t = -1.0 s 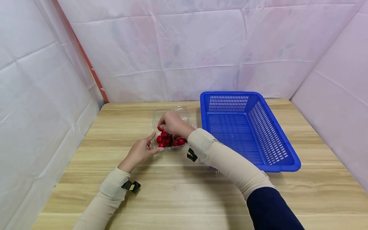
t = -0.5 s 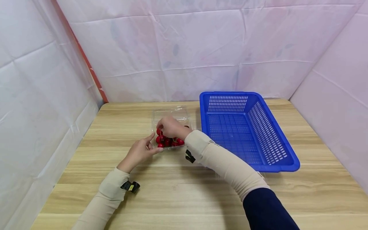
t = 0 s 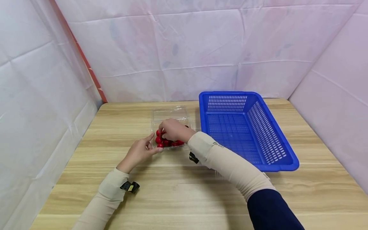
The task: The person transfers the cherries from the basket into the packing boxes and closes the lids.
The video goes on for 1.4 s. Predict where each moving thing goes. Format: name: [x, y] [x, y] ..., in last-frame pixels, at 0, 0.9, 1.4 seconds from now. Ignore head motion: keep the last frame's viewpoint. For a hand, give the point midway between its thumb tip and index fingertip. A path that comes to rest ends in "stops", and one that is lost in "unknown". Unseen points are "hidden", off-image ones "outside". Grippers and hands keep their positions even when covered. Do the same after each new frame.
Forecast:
left hand: [163, 142] [163, 142] [150, 119]
right hand: [166, 135] [168, 136] [178, 102]

